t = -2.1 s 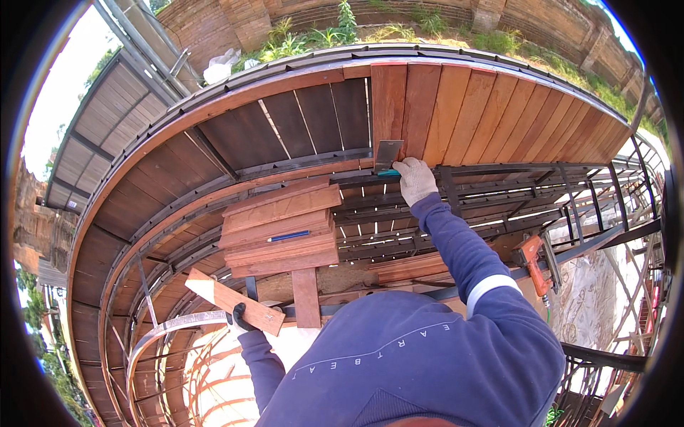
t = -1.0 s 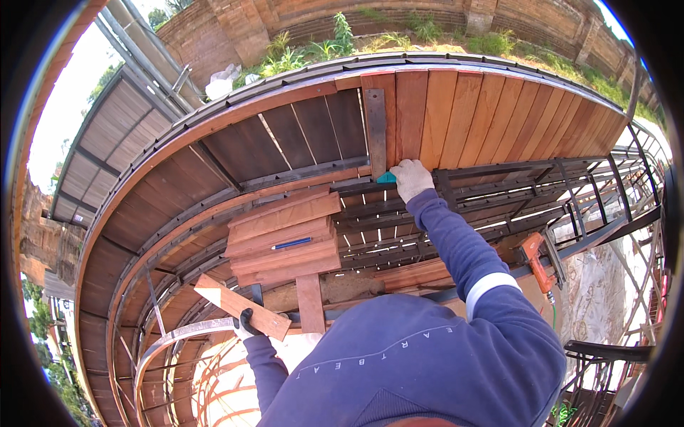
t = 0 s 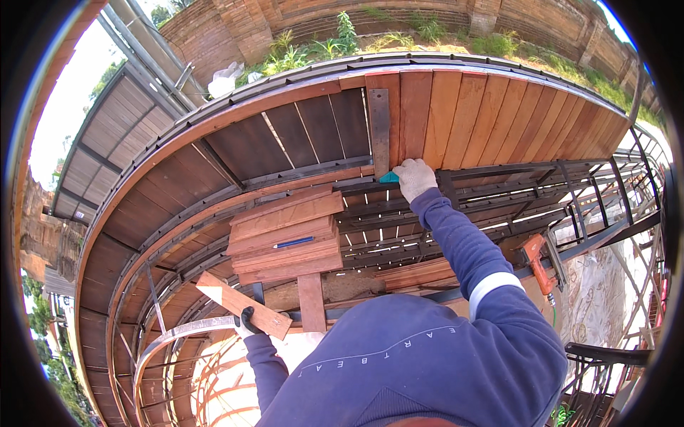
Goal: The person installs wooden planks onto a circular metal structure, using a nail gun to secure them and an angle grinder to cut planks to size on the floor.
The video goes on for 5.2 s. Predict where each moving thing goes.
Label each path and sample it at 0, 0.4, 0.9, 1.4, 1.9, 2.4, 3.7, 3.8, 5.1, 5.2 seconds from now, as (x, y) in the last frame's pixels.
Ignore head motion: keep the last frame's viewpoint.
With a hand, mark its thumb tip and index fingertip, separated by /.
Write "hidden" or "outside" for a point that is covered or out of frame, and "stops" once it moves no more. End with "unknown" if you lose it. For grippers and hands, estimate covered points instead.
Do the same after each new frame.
try square with teal handle: (382, 143) (378, 143) (381, 143) (380, 143) (380, 143) (381, 142) (386, 168) (386, 183) (496, 270) (496, 268)
light orange wooden plank: (244, 305) (243, 305) (244, 304) (243, 306) (244, 305) (244, 304) (244, 303) (244, 302) (369, 244) (375, 253)
left hand: (249, 311)/(242, 305) (248, 311)/(241, 305) (249, 310)/(241, 303) (249, 312)/(241, 305) (249, 312)/(242, 304) (250, 310)/(242, 304) (250, 308)/(244, 304) (250, 309)/(244, 304) (375, 257)/(368, 238) (386, 271)/(373, 248)
right hand: (404, 177)/(397, 172) (404, 178)/(397, 173) (403, 178)/(398, 172) (410, 187)/(400, 171) (409, 185)/(399, 171) (408, 180)/(399, 170) (409, 182)/(404, 176) (409, 185)/(405, 179) (467, 266)/(466, 257) (465, 271)/(462, 262)

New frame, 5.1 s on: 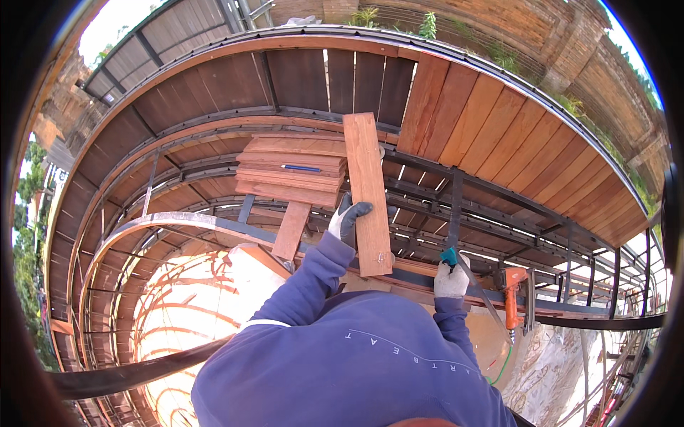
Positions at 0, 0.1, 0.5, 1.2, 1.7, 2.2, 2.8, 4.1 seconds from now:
try square with teal handle: (472, 280) (474, 277) (324, 216) (215, 272) (200, 274) (209, 259) (219, 225) (218, 221)
light orange wooden plank: (368, 194) (370, 203) (304, 217) (217, 260) (200, 263) (212, 247) (231, 232) (233, 227)
dark reddish wooden plank: hidden hidden hidden hidden hidden (286, 124) (319, 149) (323, 216)
left hand: (369, 206)/(369, 190) (372, 223)/(369, 200) (300, 223)/(307, 209) (217, 269)/(216, 262) (209, 275)/(207, 269) (217, 258)/(215, 253) (225, 230)/(227, 226) (223, 228)/(223, 225)
right hand: (447, 264)/(449, 254) (443, 266)/(444, 257) (351, 277)/(346, 269) (357, 128)/(350, 122) (346, 118)/(345, 108) (346, 158)/(326, 142) (352, 215)/(371, 169) (357, 269)/(371, 225)

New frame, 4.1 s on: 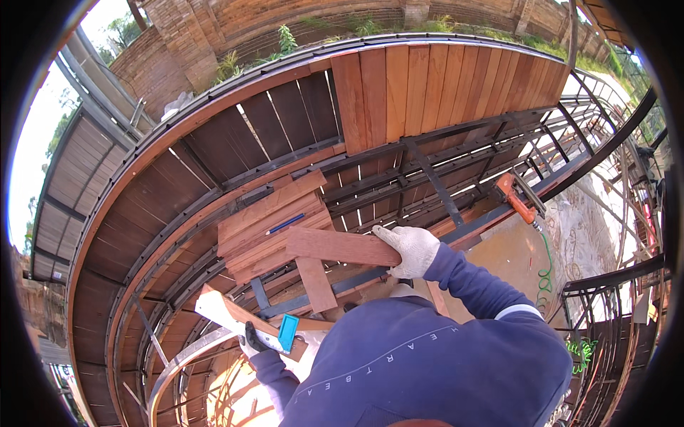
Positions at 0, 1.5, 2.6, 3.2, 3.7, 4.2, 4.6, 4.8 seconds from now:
try square with teal handle: (237, 321) (365, 187) (347, 123) (350, 121) stops
light orange wooden plank: (254, 317) (344, 208) (265, 298) (281, 322) stops
dark reddish wooden plank: (344, 247) (322, 266) stops
left hand: (247, 325)/(244, 322) (339, 206)/(341, 203) (250, 306)/(254, 293) (267, 328)/(273, 316) stops
right hand: (395, 270)/(380, 227) (430, 222)/(410, 214) (373, 149)/(363, 146) (380, 150)/(372, 142) stops

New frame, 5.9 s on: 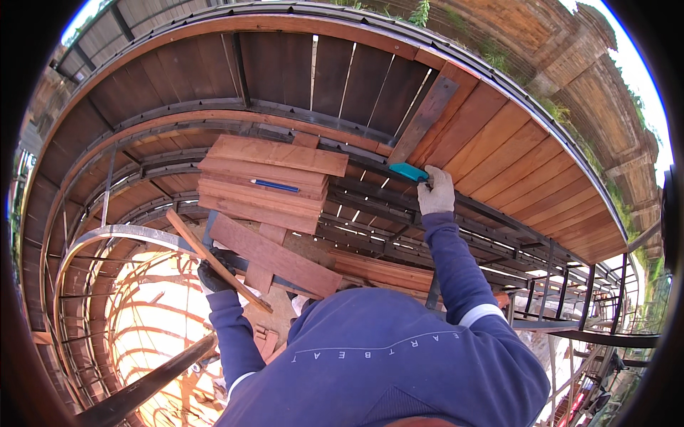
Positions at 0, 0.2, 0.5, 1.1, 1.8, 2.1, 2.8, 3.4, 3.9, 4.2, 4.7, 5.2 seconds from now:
try square with teal handle: (420, 126) (420, 127) (421, 126) (412, 144) (421, 277) (417, 285) (420, 314) (421, 307) (378, 246) (264, 214) (188, 206) (178, 232)
light orange wooden plank: (217, 263) (218, 262) (219, 262) (220, 255) hidden hidden (298, 125) (284, 131) stops
left hand: (201, 259)/(212, 250) (203, 257)/(214, 249) (203, 257)/(214, 249) (207, 253)/(214, 246) (341, 181)/(345, 181) (366, 152)/(368, 156) (269, 107)/(269, 111) (247, 126)/(251, 130) (268, 241)/(274, 225) (261, 260)/(269, 253) (191, 224)/(194, 224) (188, 245)/(196, 243)
right hand: (424, 185)/(428, 170) (424, 183)/(427, 170) (424, 182)/(426, 171) (419, 181)/(418, 173) (391, 286)/(396, 272) (391, 279)/(396, 270) (399, 287)/(404, 284) (398, 287)/(404, 281) (345, 302)/(341, 289) (290, 296)/(283, 281) (300, 288)/(304, 249) (318, 294)/(319, 250)

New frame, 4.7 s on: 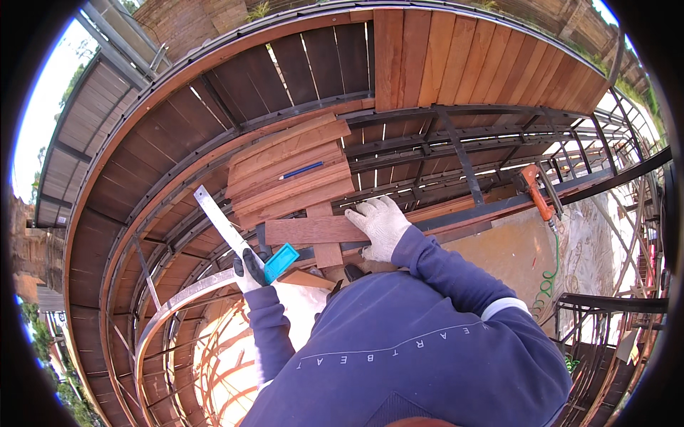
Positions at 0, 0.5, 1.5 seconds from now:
try square with teal handle: (232, 237) (234, 266) (266, 251)
dark reddish wooden plank: (318, 230) (327, 222) (424, 170)
left hand: (243, 250)/(245, 250) (248, 272)/(254, 268) (282, 251)/(287, 266)
right hand: (366, 246)/(352, 210) (384, 242)/(365, 203) (461, 204)/(425, 195)

